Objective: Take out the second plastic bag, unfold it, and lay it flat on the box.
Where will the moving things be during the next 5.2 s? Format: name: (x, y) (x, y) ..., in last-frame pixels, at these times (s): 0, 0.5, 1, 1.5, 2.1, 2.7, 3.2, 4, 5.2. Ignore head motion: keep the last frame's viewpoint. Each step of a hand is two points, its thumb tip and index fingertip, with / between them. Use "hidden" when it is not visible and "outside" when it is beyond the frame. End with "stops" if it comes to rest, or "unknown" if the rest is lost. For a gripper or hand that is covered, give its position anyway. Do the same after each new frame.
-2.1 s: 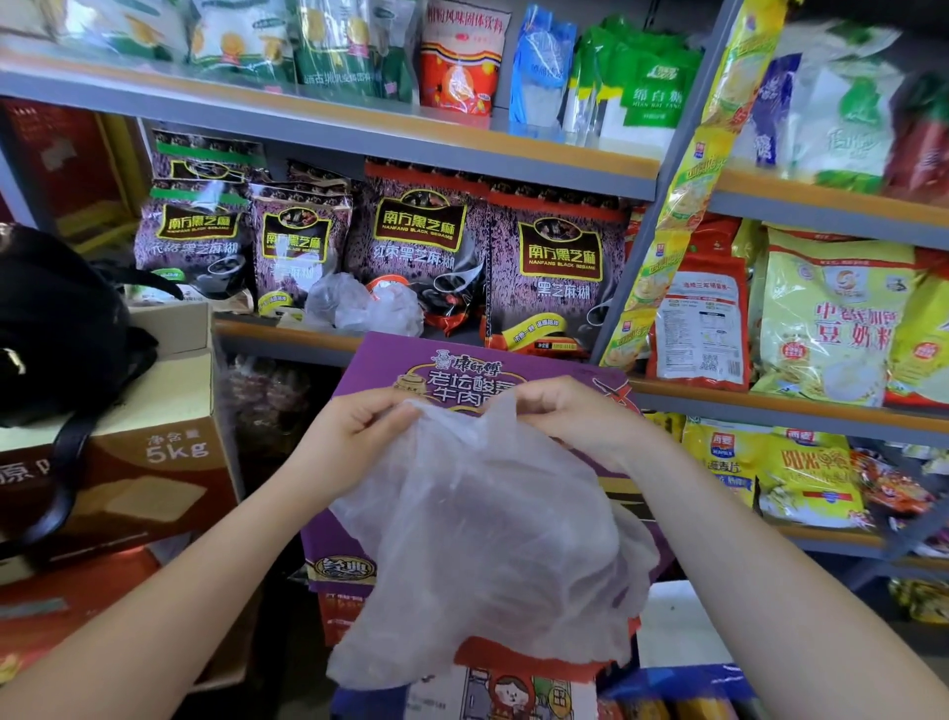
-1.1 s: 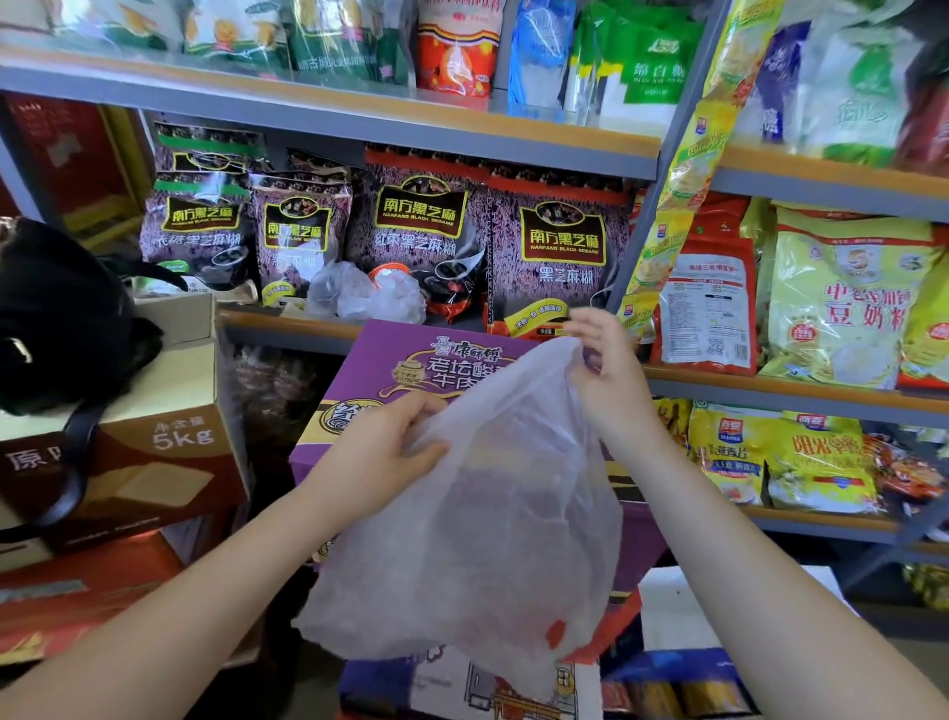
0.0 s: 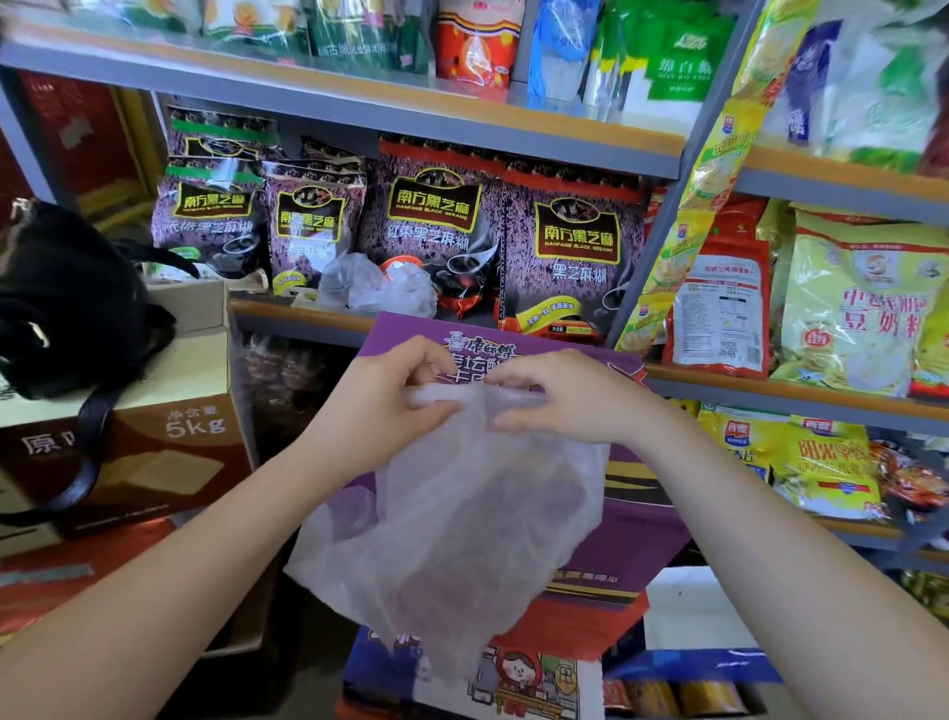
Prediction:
translucent white plastic bag: (463, 512) (503, 508) (513, 490) (492, 448) (490, 400) (474, 345) (537, 369) (509, 376) (493, 376)
left hand: (453, 399)/(450, 378) (402, 422)/(404, 383) (476, 342)/(462, 378) (400, 346)/(406, 373) (383, 347)/(387, 342) (479, 423)/(473, 385) (393, 405)/(438, 381) (402, 431)/(424, 422) (518, 439)/(516, 413)
right hand: (487, 415)/(480, 390) (575, 407)/(575, 404) (556, 441)/(595, 368) (561, 476)/(561, 372) (608, 353)/(606, 326) (537, 404)/(551, 392) (700, 390)/(704, 420) (530, 431)/(521, 426) (663, 434)/(654, 419)

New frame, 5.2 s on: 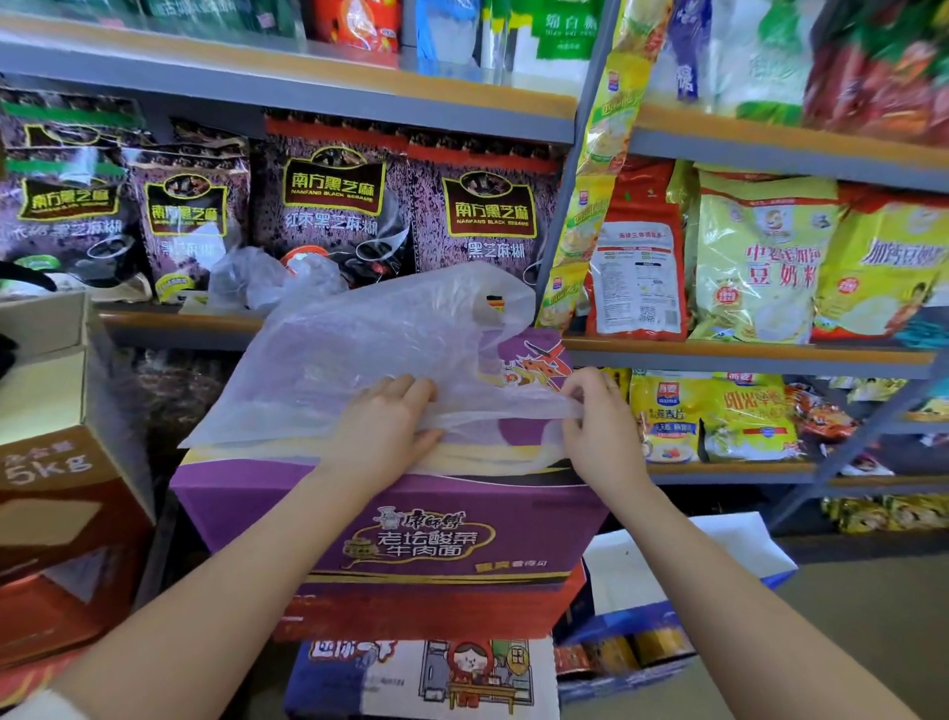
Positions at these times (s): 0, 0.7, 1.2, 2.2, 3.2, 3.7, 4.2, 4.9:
translucent white plastic bag: (393, 371) (396, 359) (388, 374) (387, 384) (406, 386) (404, 388) (381, 419) (389, 416)
left hand: (429, 435)/(423, 408) (370, 429)/(374, 408) (304, 472)/(298, 468) (482, 457)/(465, 444) (503, 487)/(477, 463) (371, 404)/(356, 403) (273, 290)/(268, 291) (310, 298)/(307, 304)
right hand: (575, 411)/(565, 397) (470, 449)/(458, 429) (467, 454)/(466, 463) (595, 457)/(589, 420) (517, 441)/(499, 412) (507, 374)/(513, 392) (328, 293)/(359, 306) (388, 325)/(418, 325)

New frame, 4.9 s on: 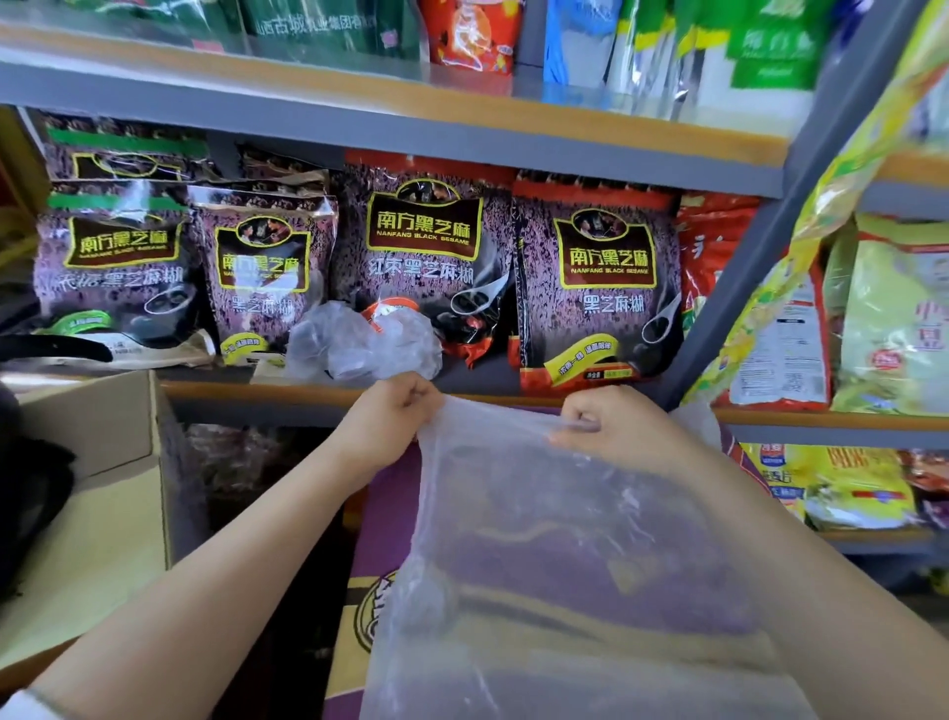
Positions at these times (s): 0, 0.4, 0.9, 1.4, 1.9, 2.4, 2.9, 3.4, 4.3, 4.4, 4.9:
translucent white plastic bag: (564, 572) (506, 585) (501, 588) (523, 589) (517, 601) (515, 584) (548, 558) (541, 507) (539, 521) (543, 527) (574, 538)
left hand: (438, 392)/(441, 405) (447, 387)/(436, 398) (597, 442)/(561, 429) (540, 420)/(510, 434) (497, 415)/(463, 428) (451, 431)/(443, 407) (532, 508)/(491, 419) (534, 480)/(467, 406) (460, 571)/(411, 449) (468, 568)/(415, 459) (583, 686)/(526, 581)
right hand: (544, 433)/(588, 438) (563, 456)/(625, 440) (630, 460)/(667, 468) (750, 467)/(761, 481) (565, 432)/(579, 457) (549, 421)/(564, 418) (561, 412)/(590, 415) (526, 421)/(538, 382) (559, 585)/(528, 486) (613, 577)/(573, 479) (652, 646)/(635, 625)

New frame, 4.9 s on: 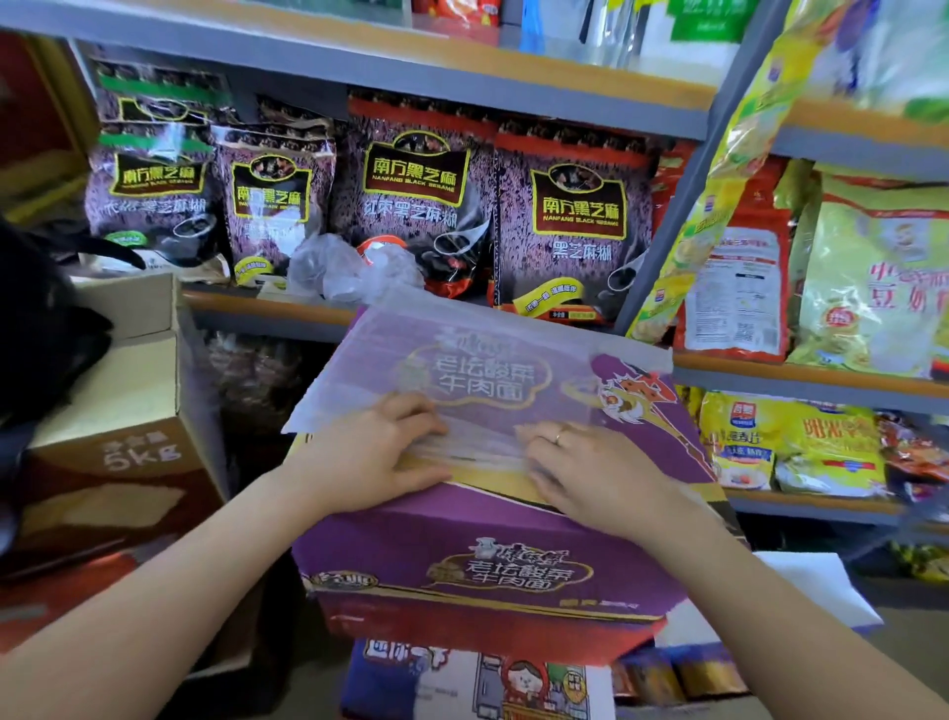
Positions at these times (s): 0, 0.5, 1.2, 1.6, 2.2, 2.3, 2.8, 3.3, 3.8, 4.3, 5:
translucent white plastic bag: (482, 393) (552, 414) (575, 446) (580, 442) (495, 434) (494, 438) (492, 439) (501, 444) (506, 441) (511, 443) (608, 464)
left hand: (459, 471)/(447, 432) (460, 481)/(476, 461) (456, 413)/(446, 418) (472, 375)/(443, 387) (377, 417)/(367, 384) (409, 423)/(396, 417) (452, 454)/(410, 365) (458, 479)/(408, 367) (609, 487)/(559, 392) (616, 514)/(557, 398) (655, 526)/(639, 487)
right hand: (532, 473)/(531, 472) (591, 526)/(579, 467) (582, 393)/(592, 421) (608, 400)/(611, 395) (493, 380)/(500, 379) (496, 382)/(506, 384) (523, 385)/(517, 359) (540, 423)/(555, 381) (581, 432)/(598, 385) (698, 420)/(683, 403) (806, 444)/(780, 442)

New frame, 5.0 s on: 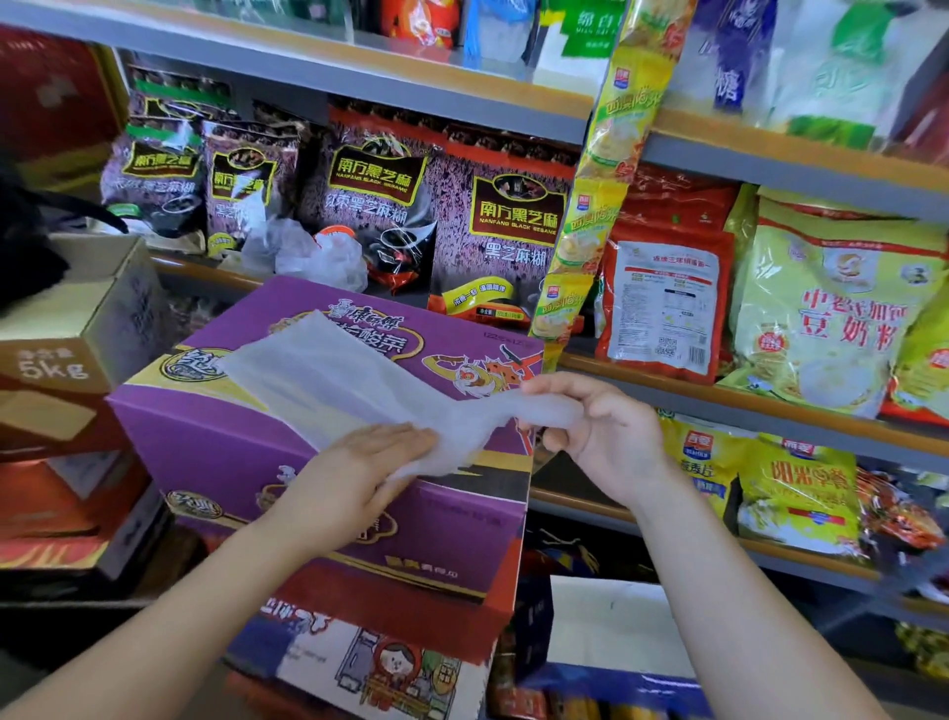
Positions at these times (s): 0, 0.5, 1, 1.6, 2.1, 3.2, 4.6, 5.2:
translucent white plastic bag: (378, 401) (420, 389) (409, 397) (381, 380) (387, 390) (388, 387) (394, 393) (386, 379)
left hand: (426, 471)/(442, 443) (392, 416)/(384, 453) (353, 414)/(382, 418) (390, 421)/(388, 355) (395, 375)/(386, 364) (391, 436)/(357, 408) (350, 450)/(351, 438) (338, 373)/(323, 370)
right hand: (567, 408)/(523, 395) (453, 322)/(442, 342) (437, 326)/(451, 343) (401, 375)/(402, 340) (399, 402)/(410, 359) (414, 392)/(427, 358) (430, 470)/(421, 396) (433, 388)/(437, 407)

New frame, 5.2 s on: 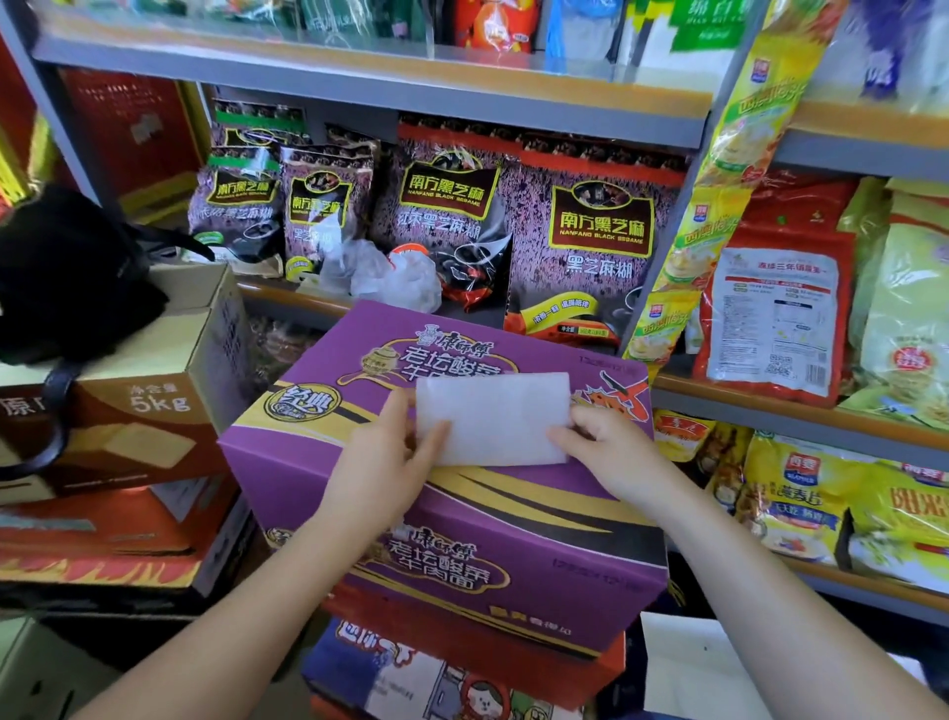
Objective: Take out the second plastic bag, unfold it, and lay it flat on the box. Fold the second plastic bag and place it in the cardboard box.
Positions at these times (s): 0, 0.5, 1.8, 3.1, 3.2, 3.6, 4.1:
translucent white plastic bag: (494, 419) (487, 406) (493, 418) (678, 602) (759, 640) (898, 664) (724, 683)
left hand: (448, 416)/(430, 410) (440, 395)/(430, 380) (490, 396)/(493, 355) (607, 635)/(609, 599) (701, 690)/(681, 646) (742, 668)/(736, 667) (703, 633)/(682, 635)
right hand: (543, 427)/(544, 446) (529, 381)/(539, 406) (498, 402)/(499, 361) (706, 609)/(693, 592) (796, 631)/(799, 621) (944, 663)/(937, 671) (738, 676)/(744, 688)

